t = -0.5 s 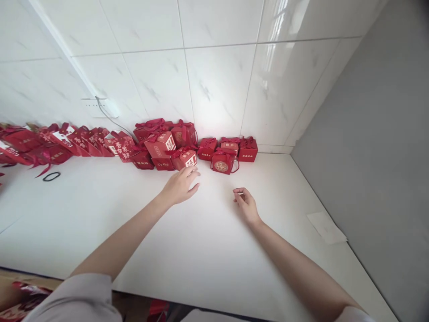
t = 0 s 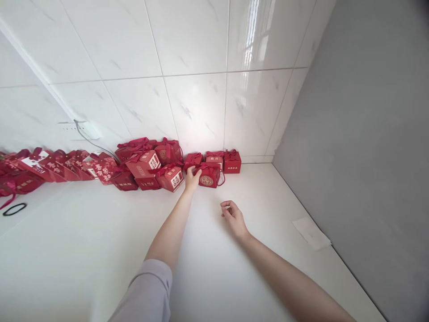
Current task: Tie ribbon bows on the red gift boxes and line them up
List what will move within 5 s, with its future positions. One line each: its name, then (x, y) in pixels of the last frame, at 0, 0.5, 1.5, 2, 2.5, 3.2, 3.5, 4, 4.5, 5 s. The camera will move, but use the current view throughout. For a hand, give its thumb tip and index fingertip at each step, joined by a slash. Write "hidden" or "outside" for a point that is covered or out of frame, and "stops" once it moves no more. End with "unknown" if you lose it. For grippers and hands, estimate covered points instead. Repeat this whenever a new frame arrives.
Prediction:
red gift box with round gold emblem and ribbon bow: (208, 175) (210, 177) (212, 206) (210, 223) (208, 223) (204, 225) (203, 225) (205, 228) stops
left hand: (200, 170)/(196, 166) (202, 176)/(201, 174) (199, 209)/(201, 212) (190, 212)/(192, 206) (197, 220)/(194, 223) (192, 213)/(193, 226) (191, 212)/(191, 226) (195, 215)/(193, 232) (192, 212)/(193, 229) (193, 212)/(195, 230)
right hand: (223, 207)/(222, 206) (225, 203)/(228, 194) (234, 198)/(226, 206) (229, 211)/(225, 207) (215, 231)/(220, 222) (217, 227)/(213, 229) (216, 226)/(221, 231) (217, 223)/(223, 234) (220, 223)/(229, 236) (220, 232)/(220, 231)

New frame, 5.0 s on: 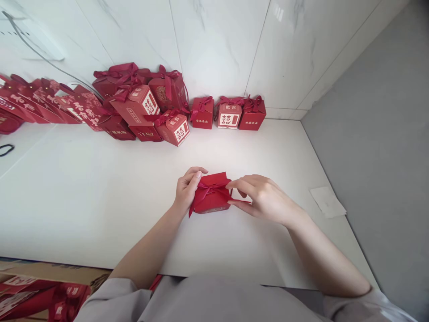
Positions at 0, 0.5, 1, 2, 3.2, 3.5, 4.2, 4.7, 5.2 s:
left hand: (200, 172)/(201, 191) (198, 172)/(199, 192) (200, 172)/(200, 192) (201, 174)/(198, 194) (196, 173)/(199, 190) (195, 172)/(199, 188) (199, 173)/(206, 188) (198, 171)/(201, 188) (209, 185)/(197, 191)
right hand: (233, 198)/(232, 196) (222, 196)/(219, 191) (225, 193)/(218, 195) (230, 190)/(238, 215) (231, 182)/(221, 196) (223, 191)/(224, 185) (235, 187)/(228, 192) (235, 188)/(230, 197) (240, 191)/(234, 202)

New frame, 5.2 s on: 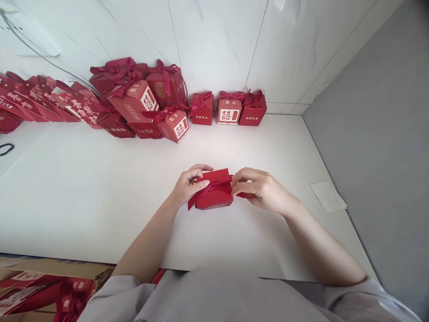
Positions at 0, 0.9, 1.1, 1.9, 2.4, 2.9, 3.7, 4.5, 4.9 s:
left hand: (209, 181)/(197, 187) (202, 173)/(197, 188) (201, 173)/(198, 188) (218, 194)/(205, 190) (197, 174)/(198, 167) (205, 192)/(190, 198) (206, 198)/(192, 199) (207, 198)/(192, 199) (205, 196)/(193, 202)
right hand: (240, 186)/(234, 197) (226, 192)/(235, 199) (227, 196)/(236, 203) (243, 206)/(244, 212) (243, 177)/(242, 182) (234, 184)/(237, 186) (233, 185)/(236, 188) (233, 192)/(236, 193) (232, 186)/(233, 195)

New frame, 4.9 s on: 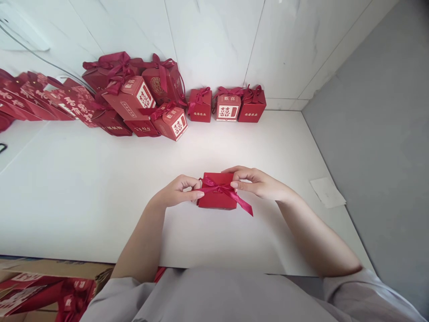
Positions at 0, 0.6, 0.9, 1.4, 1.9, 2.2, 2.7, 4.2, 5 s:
red gift box with round gold emblem and ribbon bow: (218, 191) (218, 191) (220, 193) (220, 193) (221, 195) stops
left hand: (204, 194)/(193, 201) (206, 193)/(193, 197) (214, 190)/(209, 194) (212, 192)/(210, 195) (212, 193)/(208, 198) (215, 195)/(215, 197) (218, 196)/(216, 200) (217, 193)/(216, 194) (211, 194)/(219, 196)

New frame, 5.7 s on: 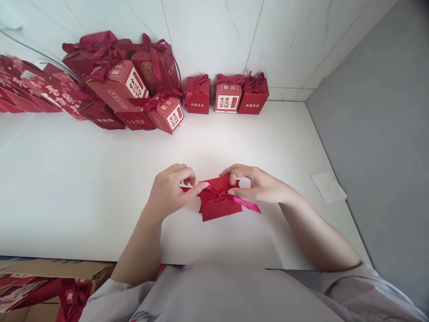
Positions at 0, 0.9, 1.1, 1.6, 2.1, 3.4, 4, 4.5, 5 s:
red gift box with round gold emblem and ribbon bow: (220, 197) (220, 187) (221, 190) (222, 192) (223, 189) (225, 191) (224, 194) (224, 195) (225, 191)
left hand: (203, 183)/(192, 188) (202, 180)/(196, 192) (206, 185)/(196, 198) (209, 186)/(195, 197) (208, 182)/(198, 193) (219, 188)/(219, 191) (214, 192)/(220, 194) (213, 188)/(198, 193) (210, 188)/(194, 200)
right hand: (230, 192)/(238, 191) (233, 178)/(241, 186) (234, 184)/(244, 187) (235, 178)/(227, 186) (233, 176)/(241, 190) (229, 184)/(239, 193) (231, 183)/(240, 192) (234, 190)/(240, 193) (235, 181)/(242, 192)

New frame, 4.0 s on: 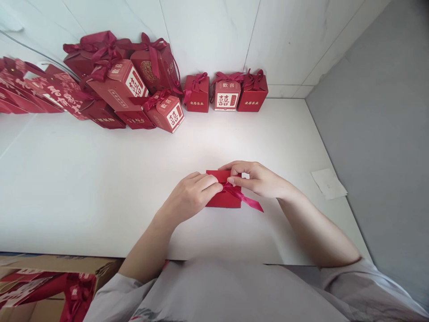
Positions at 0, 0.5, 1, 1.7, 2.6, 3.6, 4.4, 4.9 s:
red gift box with round gold emblem and ribbon bow: (223, 190) (223, 191) (224, 187) (230, 182) (226, 191) (223, 189) (220, 185) (218, 186)
left hand: (214, 188)/(220, 191) (212, 184)/(198, 190) (210, 184)/(194, 196) (205, 204)/(198, 208) (220, 192)/(215, 184) (217, 187)/(206, 190) (210, 174)/(204, 185) (211, 174)/(205, 187)
right hand: (230, 179)/(239, 188) (233, 185)/(239, 189) (234, 177)/(241, 187) (239, 166)/(245, 178) (235, 165)/(224, 175) (233, 178)/(238, 188) stops

